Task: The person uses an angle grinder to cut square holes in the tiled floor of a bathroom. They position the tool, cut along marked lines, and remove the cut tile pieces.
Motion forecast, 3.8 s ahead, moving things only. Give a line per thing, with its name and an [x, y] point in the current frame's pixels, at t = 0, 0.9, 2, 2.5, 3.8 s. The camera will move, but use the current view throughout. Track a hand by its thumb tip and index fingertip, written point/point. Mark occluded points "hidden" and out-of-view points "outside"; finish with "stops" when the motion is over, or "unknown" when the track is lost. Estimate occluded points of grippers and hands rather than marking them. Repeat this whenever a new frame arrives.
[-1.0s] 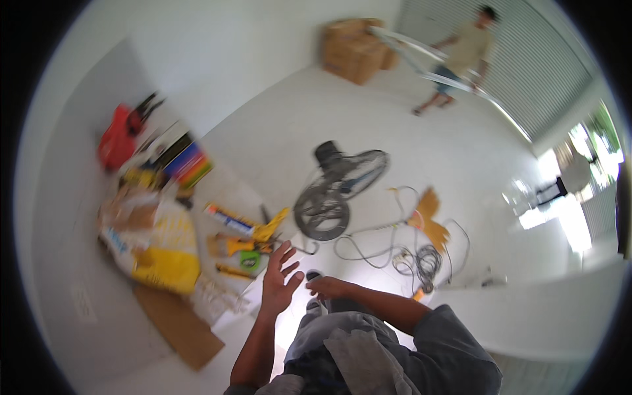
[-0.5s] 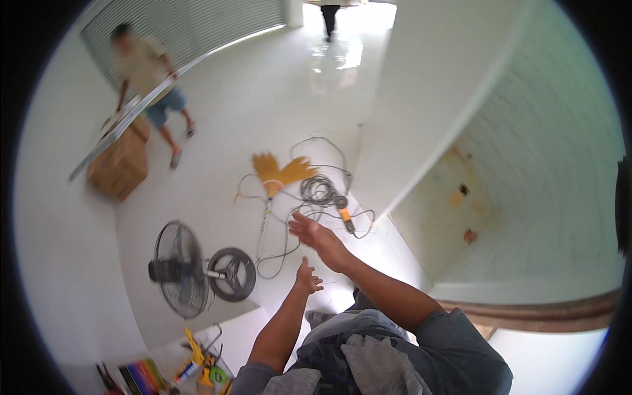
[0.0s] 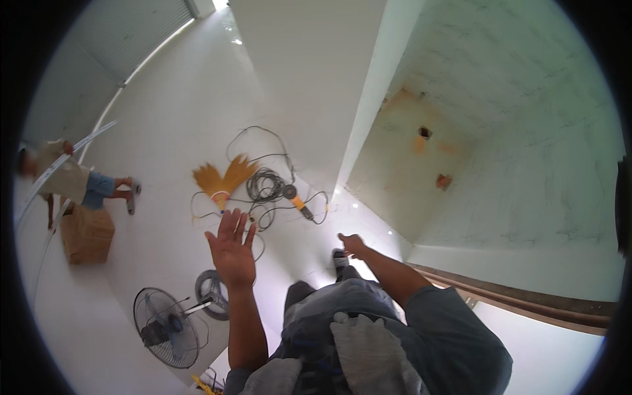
gray cloth towel: [274, 378] [274, 378] [274, 378] [274, 378] outside
left hand: [204, 235]/[227, 211] [197, 270]/[200, 272] [183, 88]/[181, 92] outside outside
right hand: [334, 235]/[339, 246] [240, 125]/[246, 123] [273, 59]/[275, 63] [262, 33]/[264, 36] outside

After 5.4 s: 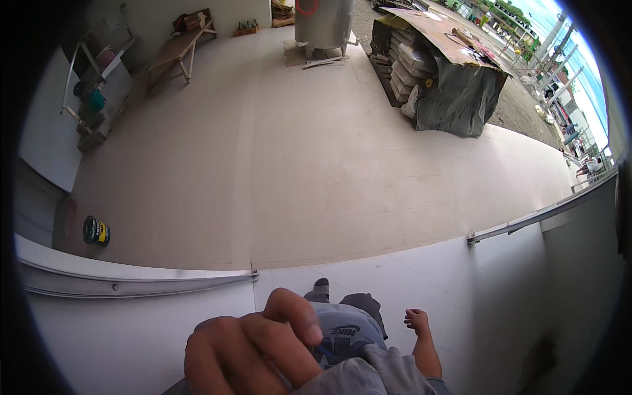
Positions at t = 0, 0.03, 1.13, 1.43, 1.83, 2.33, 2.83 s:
gray cloth towel: [355, 380] [366, 367] [296, 23] [280, 16] [274, 1] [248, 1] [245, 9]
left hand: outside outside outside outside outside outside [249, 9]/[250, 10]
right hand: [407, 310]/[407, 312] [405, 310]/[405, 313] [345, 108]/[348, 114] [340, 100]/[343, 106] [305, 48]/[308, 51] [293, 47]/[295, 50] [282, 27]/[284, 29]

